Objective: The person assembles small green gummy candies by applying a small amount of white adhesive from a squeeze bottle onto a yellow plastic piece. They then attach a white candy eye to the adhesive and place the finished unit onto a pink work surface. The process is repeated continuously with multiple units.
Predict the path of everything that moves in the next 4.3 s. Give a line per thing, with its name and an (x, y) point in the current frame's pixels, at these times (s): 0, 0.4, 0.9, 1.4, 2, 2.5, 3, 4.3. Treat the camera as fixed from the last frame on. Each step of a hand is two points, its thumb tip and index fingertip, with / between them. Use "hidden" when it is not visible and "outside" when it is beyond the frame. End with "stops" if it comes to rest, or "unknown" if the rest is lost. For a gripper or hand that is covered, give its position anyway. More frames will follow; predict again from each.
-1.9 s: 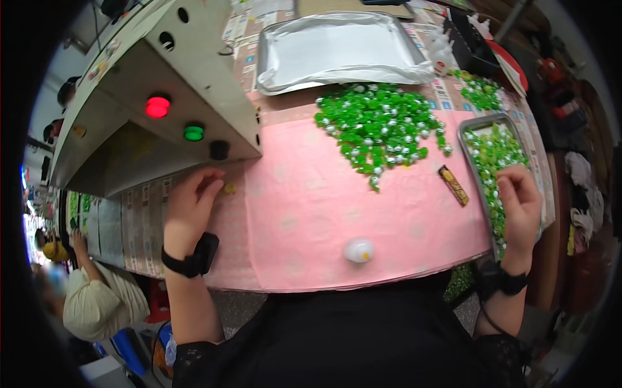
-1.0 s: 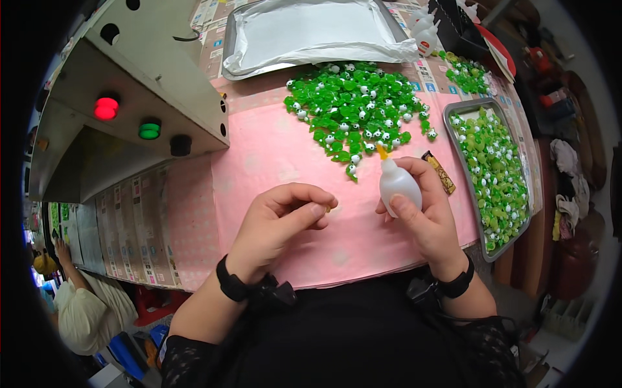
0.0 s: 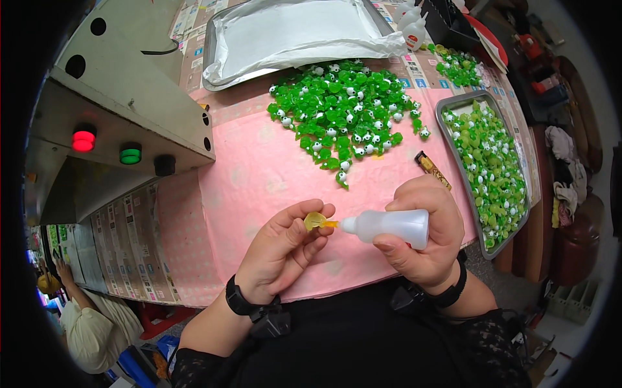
white squeeze glue bottle: (389, 228) (384, 230) (399, 226) (396, 225) (404, 207) (336, 260) stops
small yellow plastic shell: (315, 221) (316, 223) (316, 224) (317, 227) (314, 222) (299, 190) (303, 187) (320, 198)
small green and white toy piece: (342, 179) (342, 179) (342, 179) (342, 179) (342, 179) (342, 179) (335, 174) (321, 195)
left hand: (295, 221)/(317, 202) (296, 222)/(318, 203) (296, 220)/(321, 204) (296, 216)/(327, 209) (292, 213)/(321, 204) (274, 185)/(302, 171) (281, 186)/(302, 168) (309, 190)/(318, 162)
right hand: (372, 238)/(395, 208) (366, 240)/(389, 211) (380, 237)/(402, 208) (377, 233)/(399, 205) (393, 222)/(408, 188) (348, 274)/(338, 247) (351, 189)/(342, 177) (327, 207)/(321, 186)

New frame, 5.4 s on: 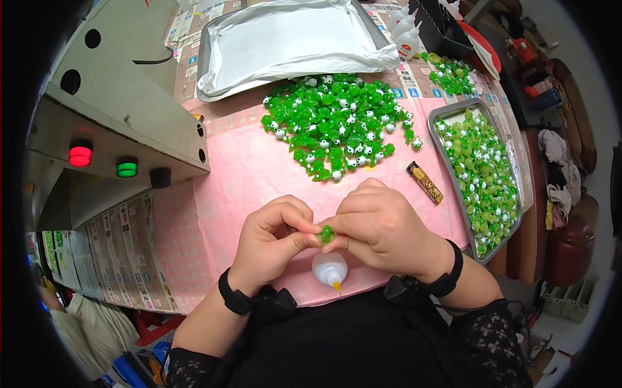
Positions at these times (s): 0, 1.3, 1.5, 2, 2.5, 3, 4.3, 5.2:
small yellow plastic shell: (325, 237) (325, 242) (326, 239) (443, 173) hidden hidden hidden hidden
small green and white toy piece: (326, 234) (326, 240) (327, 237) (445, 173) hidden hidden hidden hidden
pile of green and white toy pieces: (332, 120) (332, 120) (332, 120) (332, 120) (338, 117) (343, 121) (342, 112) (356, 134)
left hand: (320, 241)/(313, 233) (320, 248)/(313, 241) (319, 245)/(310, 238) (295, 206)/(288, 151) (299, 175)/(287, 81) (325, 185)/(317, 93) (119, 204)/(109, 185) (133, 129)/(139, 105)
right hand: (333, 246)/(332, 231) (333, 253)/(332, 236) (333, 247)/(330, 235) (444, 185)/(446, 172) (430, 149)/(438, 117) (370, 101)/(381, 89) (340, 188)/(323, 174) (442, 211)/(437, 204)

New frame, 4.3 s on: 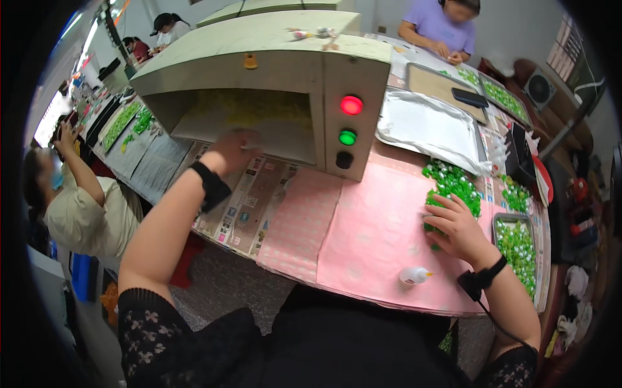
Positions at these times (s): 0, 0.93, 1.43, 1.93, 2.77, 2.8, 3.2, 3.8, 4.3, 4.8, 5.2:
white squeeze glue bottle: (413, 276) (413, 276) (413, 276) (413, 276) (413, 276) (413, 276) (413, 276) (413, 276) (413, 276) (415, 277) (452, 252)
pile of green and white toy pieces: (451, 191) (453, 207) stops
left hand: (260, 154)/(258, 135) (321, 118)/(329, 106) (288, 102)/(290, 97) (273, 102)/(272, 98) (280, 151)/(277, 151) (293, 163)/(290, 164) (361, 211)/(354, 199) (338, 195)/(344, 180) (346, 196)/(350, 192) (328, 226)/(338, 219) (400, 236)/(406, 230)
right hand: (434, 234)/(430, 220) (483, 277)/(482, 272) (473, 276)/(472, 273) (466, 276)/(466, 273) (464, 279)/(464, 275) (463, 281)/(463, 277) (459, 282)/(460, 279) (464, 281)/(464, 277) (425, 304)/(437, 267) (417, 287)/(420, 267) (445, 263)/(448, 244)

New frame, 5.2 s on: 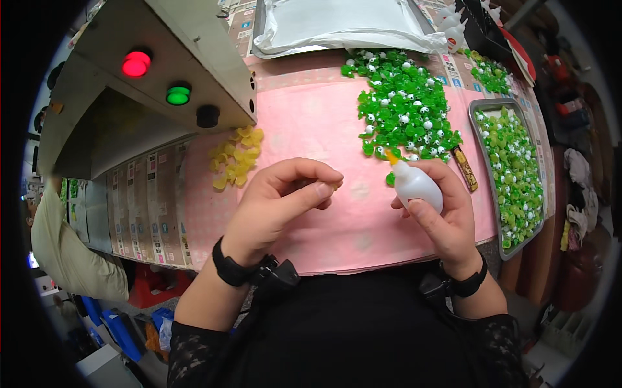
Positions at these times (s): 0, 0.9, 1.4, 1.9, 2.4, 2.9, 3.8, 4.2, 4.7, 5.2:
white squeeze glue bottle: (416, 187) (420, 198) (413, 202) (420, 199) (423, 200) (413, 199) (362, 254) stops
small yellow plastic shell: (333, 185) (336, 197) (337, 198) (338, 200) (340, 203) (340, 204) (340, 190) (341, 181) (356, 173) (354, 170)
left hand: (322, 189)/(333, 174) (316, 193)/(340, 178) (318, 196)/(340, 179) (319, 197)/(342, 182) (321, 197)/(346, 184) (321, 191)/(349, 188) (327, 192)/(340, 172) (325, 177)/(344, 163) (342, 167)/(360, 155) (339, 166)/(357, 154)
right hand: (410, 206)/(408, 172) (404, 212)/(427, 178) (393, 214)/(418, 182) (401, 211)/(427, 179) (405, 211)/(429, 181) (397, 210)/(419, 178) (373, 264)/(362, 239) (406, 193)/(404, 180) (397, 188)/(396, 176) (403, 193)/(396, 178)

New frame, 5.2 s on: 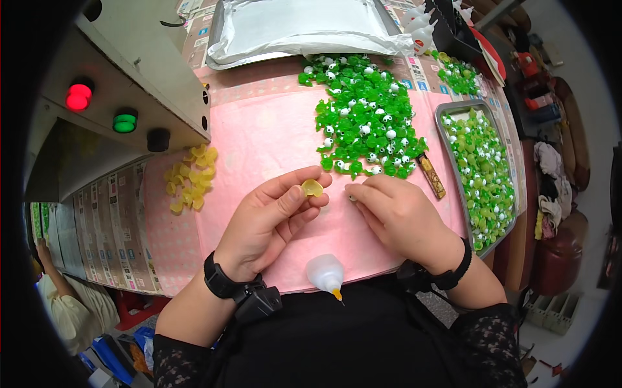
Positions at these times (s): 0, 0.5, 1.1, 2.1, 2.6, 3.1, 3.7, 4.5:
small yellow plastic shell: (312, 188) (314, 189) (312, 193) (316, 200) (319, 208) (319, 203) (321, 215) (319, 211)
small green and white toy piece: (352, 198) (334, 186) (315, 188) (320, 196) (324, 204) (323, 199) (328, 211) (326, 209)
left hand: (296, 186)/(315, 170) (304, 192)/(315, 170) (309, 197)/(312, 164) (309, 204)/(304, 195) (314, 212)/(307, 203) (312, 208)/(306, 201) (312, 218)/(308, 213) (313, 215)/(306, 208)
right hand: (366, 207)/(358, 192) (350, 202)/(344, 187) (337, 206)/(331, 194) (320, 213)/(323, 192) (326, 219)/(330, 204) (325, 214)/(324, 196) (328, 226)/(330, 214) (324, 222)/(332, 207)

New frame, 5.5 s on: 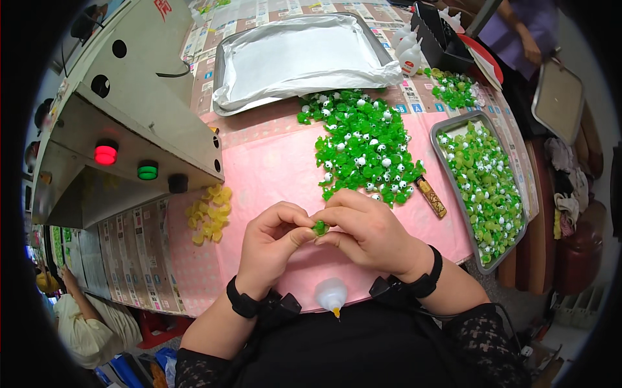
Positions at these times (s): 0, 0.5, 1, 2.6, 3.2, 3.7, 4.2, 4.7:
white squeeze glue bottle: (331, 294) (331, 294) (331, 294) (331, 294) (345, 284) (396, 217) (388, 251) (366, 259)
small yellow plastic shell: hidden hidden hidden hidden hidden (324, 227) (310, 245) (310, 247)
left hand: (312, 233)/(309, 225) (311, 231)/(310, 225) (313, 233)/(309, 229) (229, 233)/(226, 227) (283, 233)/(289, 222) (311, 234)/(325, 212) (290, 243)/(313, 228) (289, 247)/(311, 231)
right hand: (325, 239)/(321, 224) (326, 242)/(326, 225) (326, 244)/(327, 228) (472, 182)/(473, 161) (358, 288)/(344, 269) (397, 223)/(402, 193) (375, 264)/(397, 231) (353, 268)/(373, 240)

